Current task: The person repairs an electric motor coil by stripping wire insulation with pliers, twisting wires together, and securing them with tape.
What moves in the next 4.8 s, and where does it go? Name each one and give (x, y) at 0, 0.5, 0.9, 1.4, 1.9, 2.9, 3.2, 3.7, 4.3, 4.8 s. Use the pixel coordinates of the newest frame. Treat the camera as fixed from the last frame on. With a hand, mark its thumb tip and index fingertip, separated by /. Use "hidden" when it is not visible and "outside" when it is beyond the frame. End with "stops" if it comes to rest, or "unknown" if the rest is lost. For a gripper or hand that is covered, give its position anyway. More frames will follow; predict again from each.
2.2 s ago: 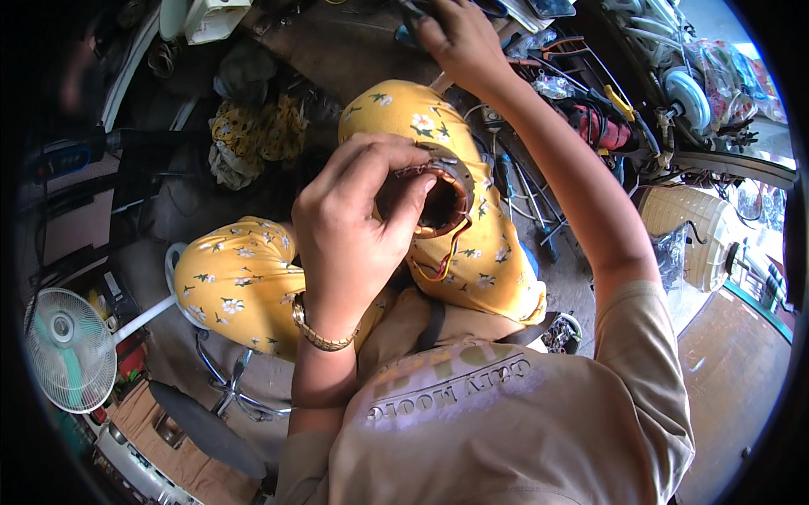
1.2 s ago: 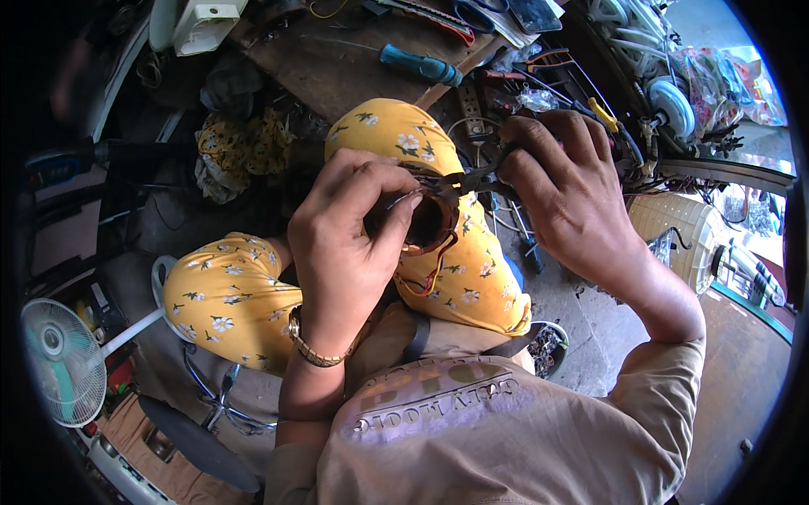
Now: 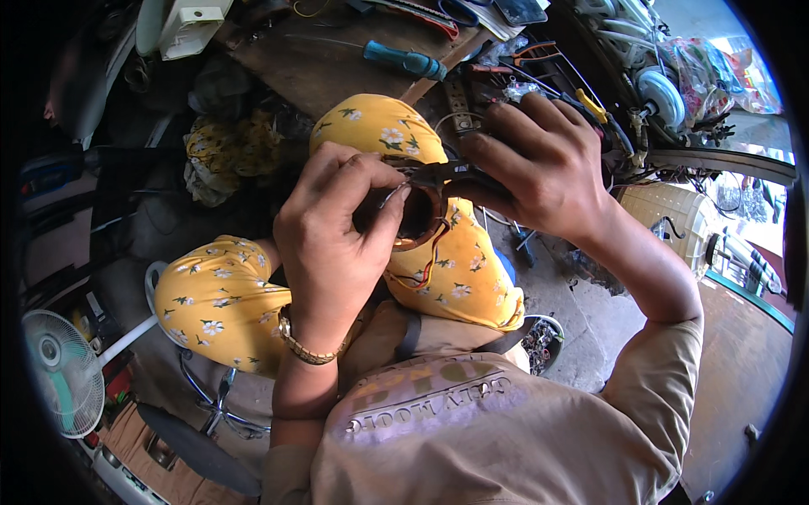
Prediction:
dark green-handled pliers: (460, 174) (452, 164) (449, 156) (447, 157) (444, 159) (446, 165) (444, 165) (443, 167) stops
left hand: (395, 189)/(391, 179) (390, 179)/(383, 175) (382, 172)/(379, 170) (389, 171)/(385, 167) (388, 173)/(380, 169) (389, 173)/(378, 173) (390, 174)/(384, 171) (390, 175)/(384, 172) (384, 182)/(380, 175) (380, 188)/(377, 182)
right hand: (461, 187)/(480, 149) (453, 175)/(461, 136) (457, 185)/(452, 142) (454, 171)/(447, 137) (448, 175)/(456, 138) (465, 165)/(424, 136) (471, 163)/(430, 129) (471, 165)/(432, 133) (469, 174)/(455, 151) (449, 173)/(456, 150)

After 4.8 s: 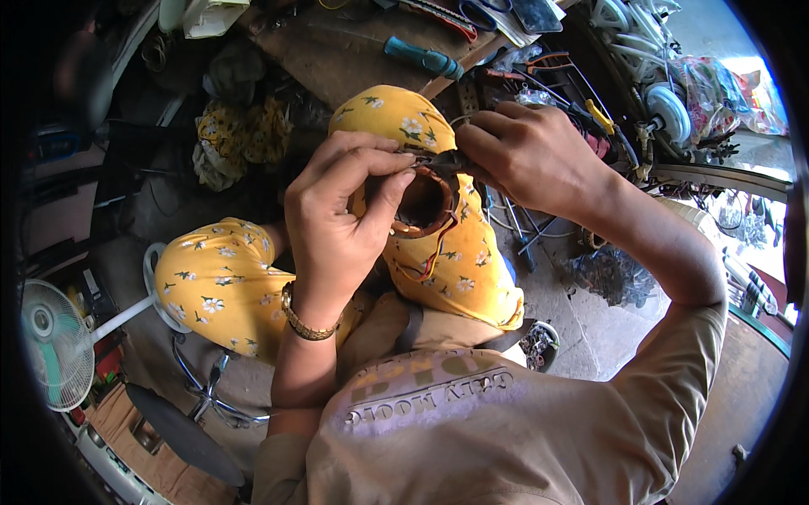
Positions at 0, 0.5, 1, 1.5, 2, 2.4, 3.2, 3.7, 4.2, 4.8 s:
dark green-handled pliers: (455, 162) (474, 62) (409, 1) (410, 4) (420, 15) stops
left hand: (401, 169)/(400, 161) (393, 194)/(395, 176) (383, 202)/(383, 186) (390, 206)/(386, 193) (393, 215)/(368, 197) (391, 206)/(371, 190) (391, 195)/(374, 190) (377, 188)/(359, 186) (371, 197)/(352, 193) (379, 197)/(358, 189)
right hand: (465, 163)/(473, 141) (475, 86)/(470, 44) (414, 26)/(409, 7) (412, 25)/(408, 6) (465, 75)/(464, 53) (484, 132)/(481, 114) (480, 161)/(477, 144) (482, 173)/(477, 160) (462, 216)/(462, 194) (458, 213)/(456, 194)

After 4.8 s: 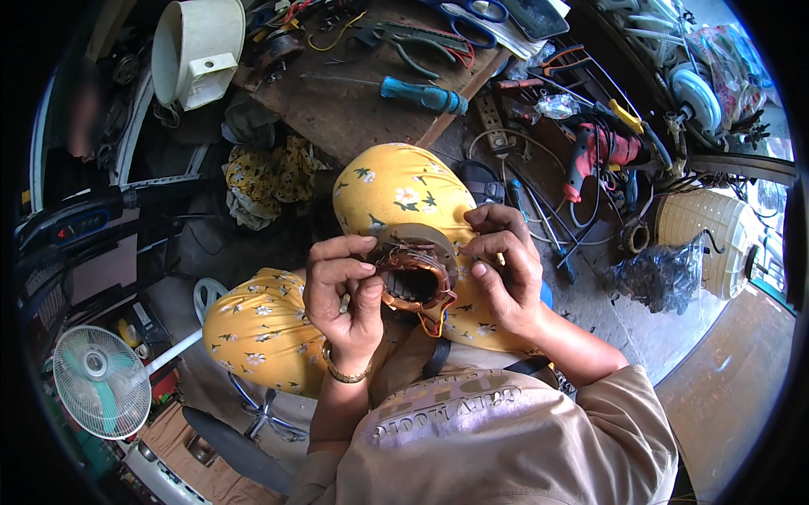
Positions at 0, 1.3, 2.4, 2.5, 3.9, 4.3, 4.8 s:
left hand: (380, 278)/(362, 267) (375, 241)/(376, 229) (352, 241)/(356, 237) (352, 242)/(355, 238) (388, 258)/(386, 244) (391, 254)/(387, 247) (378, 240)/(377, 241)
right hand: (470, 269)/(466, 250) (436, 236)/(437, 227) (417, 225)/(413, 210) (417, 224)/(412, 209) (425, 237)/(430, 226) (424, 236)/(427, 227) (428, 242)/(427, 233)

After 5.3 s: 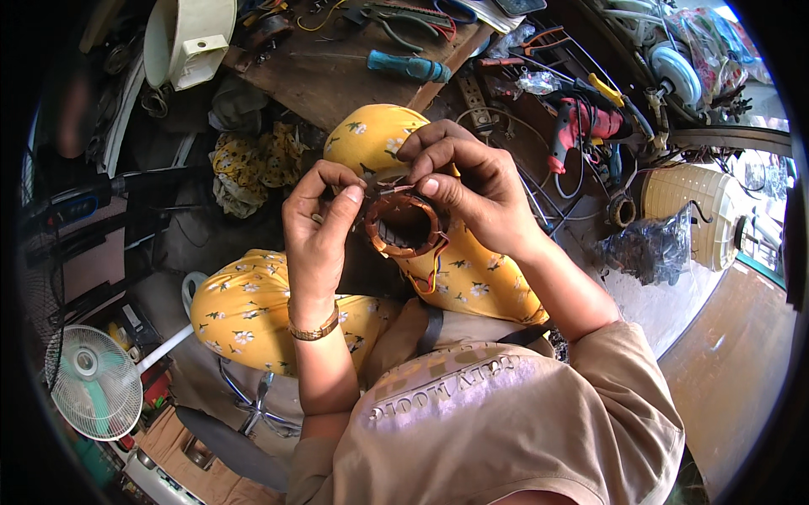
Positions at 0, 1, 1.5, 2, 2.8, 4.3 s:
copper-wound motor stator with lead wires: (402, 220) (414, 201) (415, 199) (415, 200) (405, 197) (408, 212)
left hand: (356, 185)/(357, 192) (428, 286)/(424, 277) (418, 318)/(412, 310) (375, 330)/(399, 279) (415, 299)/(411, 294) (374, 189)/(373, 176)
right hand: (417, 187)/(413, 181) (434, 168)/(428, 165) (438, 163)/(430, 157) (440, 159)/(432, 153) (448, 156)/(436, 144) (452, 254)/(454, 235)

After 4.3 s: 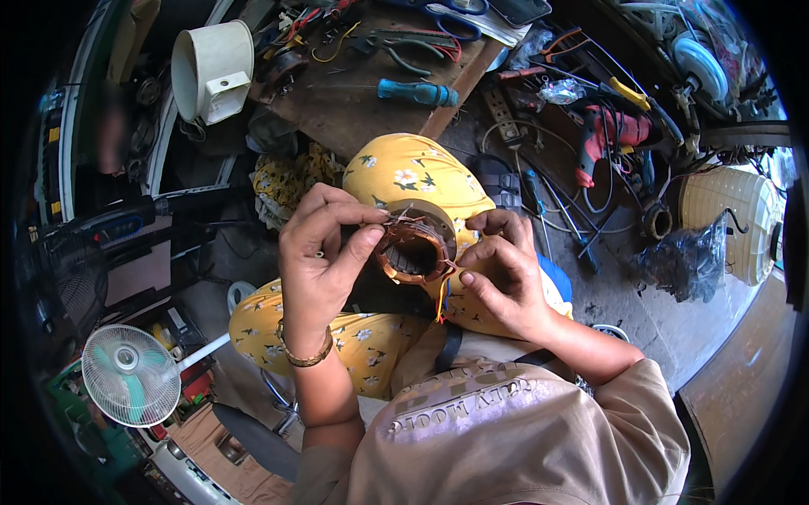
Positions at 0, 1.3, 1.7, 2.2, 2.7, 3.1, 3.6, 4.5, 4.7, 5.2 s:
copper-wound motor stator with lead wires: (415, 245) (415, 248) (419, 248) (424, 251) (416, 265) (409, 269) (408, 273) (433, 267) stops
left hand: (378, 227)/(377, 215) (381, 219)/(380, 216) (385, 220)/(386, 220) (392, 225)/(392, 222) (376, 250)/(372, 240) (380, 294)/(356, 250) (387, 298)/(361, 257) (382, 271)/(373, 264) stops
right hand: (463, 281)/(465, 264) (435, 230)/(427, 207) (440, 233)/(442, 217) (458, 273)/(451, 255) (471, 292)/(473, 259) (456, 320)/(468, 296) (451, 316)/(457, 297) (468, 297)/(489, 280) (470, 298)/(487, 279) (471, 299)/(481, 279)

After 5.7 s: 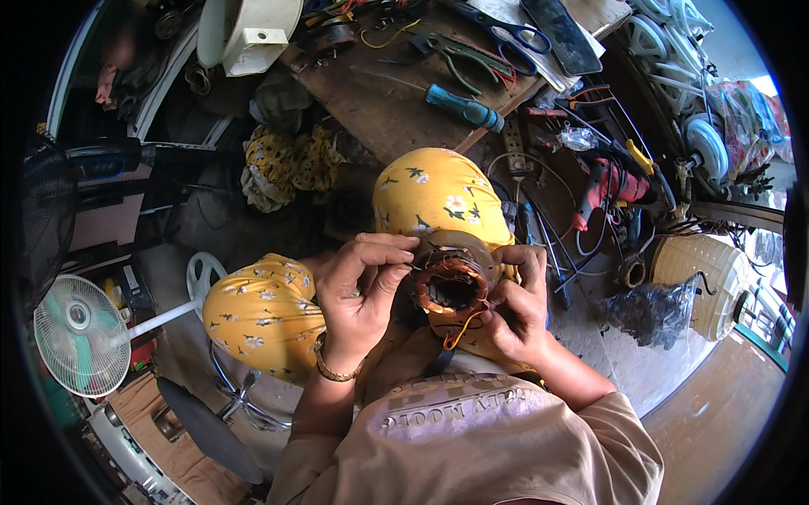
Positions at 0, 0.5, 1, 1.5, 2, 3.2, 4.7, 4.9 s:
left hand: (410, 262)/(401, 260) (407, 258)/(400, 256) (409, 258)/(404, 256) (406, 266)/(402, 260) (409, 265)/(406, 257) (441, 282)/(422, 266) (440, 272)/(432, 264) (441, 274)/(430, 267)
right hand: (478, 317)/(492, 301) (476, 315)/(489, 300) (477, 312)/(490, 298) (476, 310)/(488, 294) (479, 309)/(492, 293) (469, 274)/(487, 263) (495, 257)/(500, 246) (493, 260)/(497, 244)

